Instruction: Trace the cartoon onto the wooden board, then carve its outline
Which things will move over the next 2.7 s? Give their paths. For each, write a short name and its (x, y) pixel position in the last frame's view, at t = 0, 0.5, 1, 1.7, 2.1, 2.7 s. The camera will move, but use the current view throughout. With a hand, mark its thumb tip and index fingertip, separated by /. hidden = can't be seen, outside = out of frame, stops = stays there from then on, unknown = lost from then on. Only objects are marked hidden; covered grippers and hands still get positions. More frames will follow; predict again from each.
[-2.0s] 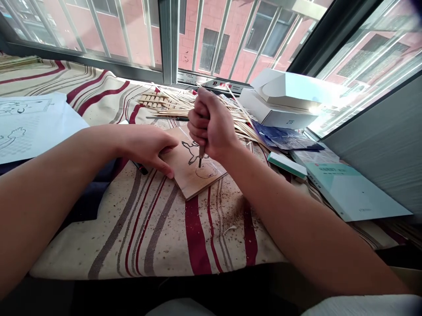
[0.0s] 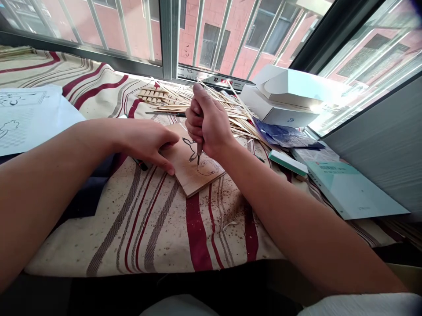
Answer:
slim carving knife: (199, 150) (202, 149) (197, 155) (205, 154) (203, 157) (208, 150)
right hand: (195, 58)/(203, 112) (205, 81)/(207, 113) (176, 78)/(193, 115) (231, 78)/(221, 119) (216, 68)/(216, 121) (225, 50)/(219, 111)

